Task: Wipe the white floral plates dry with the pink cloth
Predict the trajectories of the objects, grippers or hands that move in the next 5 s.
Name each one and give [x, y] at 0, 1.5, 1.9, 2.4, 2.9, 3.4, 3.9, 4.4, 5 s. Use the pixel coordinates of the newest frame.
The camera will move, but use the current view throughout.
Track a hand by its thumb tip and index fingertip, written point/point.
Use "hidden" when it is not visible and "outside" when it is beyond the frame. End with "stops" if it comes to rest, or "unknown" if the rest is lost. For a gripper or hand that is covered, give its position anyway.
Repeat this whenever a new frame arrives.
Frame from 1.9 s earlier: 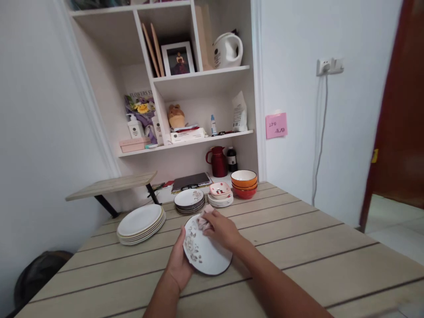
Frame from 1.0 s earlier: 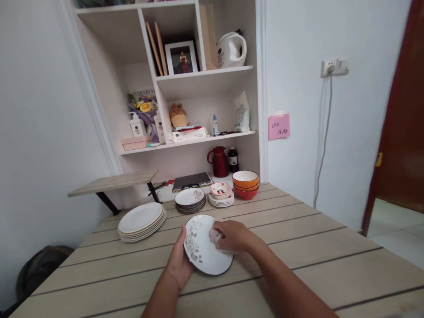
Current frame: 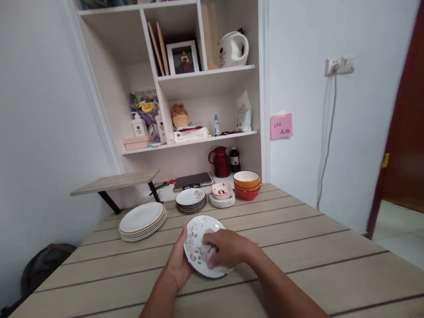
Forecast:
pink cloth: [209, 251] [204, 246] [206, 226] [201, 243] [213, 238] [203, 233] [211, 248] [211, 235] [204, 237]
right hand: [211, 269]/[206, 250] [207, 261]/[202, 246] [207, 237]/[207, 228] [204, 259]/[200, 244] [215, 249]/[213, 238] [203, 243]/[203, 234] [214, 261]/[211, 249] [212, 247]/[212, 238] [204, 247]/[204, 237]

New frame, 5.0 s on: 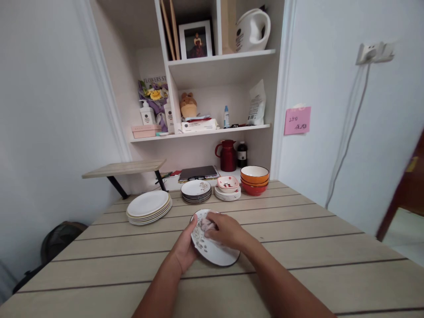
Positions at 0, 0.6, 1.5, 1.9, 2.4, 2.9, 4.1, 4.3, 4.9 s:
white floral plate: [215, 238] [215, 238] [215, 238] [217, 240] [216, 241] [219, 244] stops
pink cloth: [208, 226] [207, 236] [207, 229] [216, 230] [207, 226] [215, 240] [211, 224] [219, 227] [211, 224]
left hand: [200, 216]/[212, 217] [201, 216]/[214, 218] [201, 216]/[213, 218] [201, 218]/[214, 222] [202, 220]/[211, 225] [205, 224]/[214, 228] stops
right hand: [208, 235]/[208, 226] [209, 247]/[207, 237] [207, 240]/[206, 231] [216, 238]/[217, 231] [208, 235]/[209, 228] [217, 250]/[212, 240] [211, 233]/[212, 227] [219, 235]/[220, 228] [211, 233]/[212, 227]

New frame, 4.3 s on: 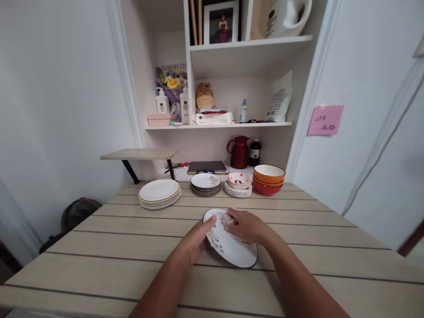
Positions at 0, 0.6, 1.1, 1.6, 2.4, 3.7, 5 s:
white floral plate: [230, 238] [229, 237] [229, 238] [227, 238] [219, 226] stops
pink cloth: [228, 220] [220, 216] [221, 224] [231, 233] [226, 238] [230, 228] [220, 207]
left hand: [217, 218]/[223, 220] [218, 217]/[223, 220] [217, 218]/[223, 221] [215, 218]/[222, 221] [207, 214]/[214, 213] [195, 208]/[212, 208] [199, 209]/[214, 209]
right hand: [228, 228]/[228, 222] [220, 225]/[221, 219] [221, 232]/[220, 226] [231, 239]/[230, 232] [231, 245]/[223, 234] [226, 224]/[229, 224] [221, 216]/[218, 208]

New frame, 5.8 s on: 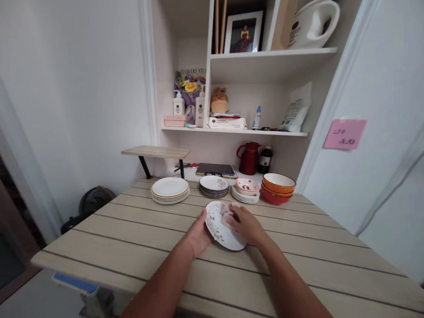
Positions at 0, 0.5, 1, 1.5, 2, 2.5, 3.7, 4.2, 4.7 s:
white floral plate: [226, 226] [224, 225] [226, 230] [224, 226] [224, 227] [216, 214] [233, 207] [234, 208] [247, 203]
pink cloth: [231, 214] [217, 226] [233, 234] [226, 217] [216, 223] [208, 207] [231, 207] [215, 204] [210, 212]
left hand: [208, 209]/[222, 211] [209, 209]/[222, 211] [211, 210]/[223, 212] [212, 212]/[221, 211] [210, 210]/[223, 212] [197, 207]/[206, 205] [230, 227]/[225, 203] [218, 230]/[228, 219] [205, 206]/[202, 198]
right hand: [229, 221]/[228, 212] [221, 234]/[216, 218] [234, 238]/[233, 232] [228, 226]/[226, 215] [217, 231]/[213, 217] [243, 202]/[248, 195] [244, 202]/[239, 203] [246, 202]/[242, 202] [258, 201]/[256, 200]

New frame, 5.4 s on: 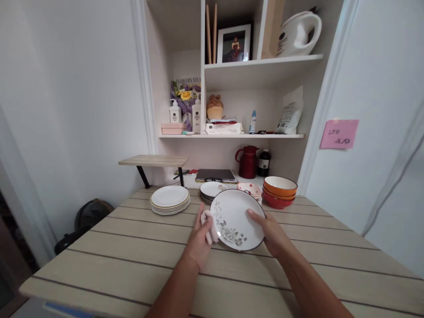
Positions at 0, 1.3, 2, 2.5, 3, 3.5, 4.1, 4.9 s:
white floral plate: [237, 220] [221, 218] [239, 238] [229, 233] [227, 221] [226, 226] [236, 244] [230, 240]
pink cloth: [209, 226] [207, 232] [214, 239] [207, 231] [209, 231] [205, 232] [211, 236] [206, 230]
left hand: [211, 217]/[205, 205] [208, 216]/[209, 213] [221, 223]/[218, 219] [212, 218]/[214, 216] [213, 218]/[216, 215] [211, 218]/[214, 216] [220, 225]/[220, 224] [214, 219]/[214, 219]
right hand: [246, 211]/[244, 210] [233, 217]/[232, 206] [245, 216]/[242, 207] [240, 215]/[238, 207] [243, 212]/[245, 204] [242, 223]/[237, 203] [246, 227]/[240, 206] [237, 218]/[238, 205]

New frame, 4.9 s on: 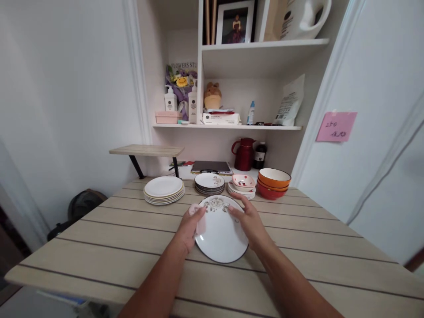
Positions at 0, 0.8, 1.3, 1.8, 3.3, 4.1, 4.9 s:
white floral plate: [221, 229] [222, 206] [223, 216] [228, 229] [220, 221] [220, 233] [219, 209]
pink cloth: [198, 219] [205, 224] [201, 221] [204, 223] [195, 220] [197, 219] [200, 221]
right hand: [230, 207]/[231, 195] [237, 204]/[241, 195] [237, 205]/[235, 193] [233, 208]/[232, 196] [235, 215]/[231, 196] [228, 213]/[227, 198] [232, 204]/[235, 193]

